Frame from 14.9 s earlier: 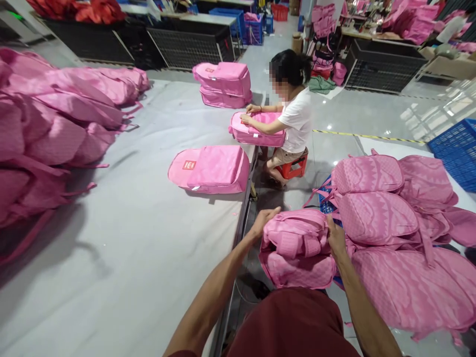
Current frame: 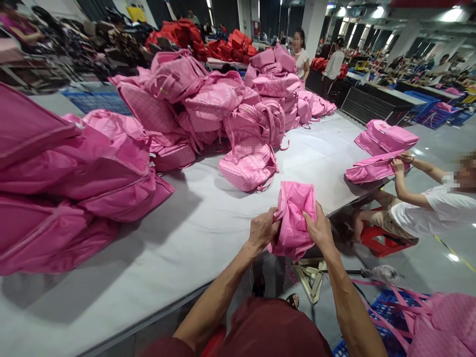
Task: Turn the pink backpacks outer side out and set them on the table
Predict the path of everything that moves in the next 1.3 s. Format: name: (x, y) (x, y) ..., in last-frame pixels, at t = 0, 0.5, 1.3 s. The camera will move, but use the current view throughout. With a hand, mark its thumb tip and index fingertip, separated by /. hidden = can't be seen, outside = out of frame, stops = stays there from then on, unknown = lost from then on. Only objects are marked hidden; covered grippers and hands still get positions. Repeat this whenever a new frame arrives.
pink backpack: (295, 219) (285, 244) (348, 291)
left hand: (272, 218)/(272, 211) (271, 271)/(273, 270) (339, 304)/(349, 311)
right hand: (306, 211)/(310, 201) (305, 220)/(310, 206) (411, 332)/(406, 328)

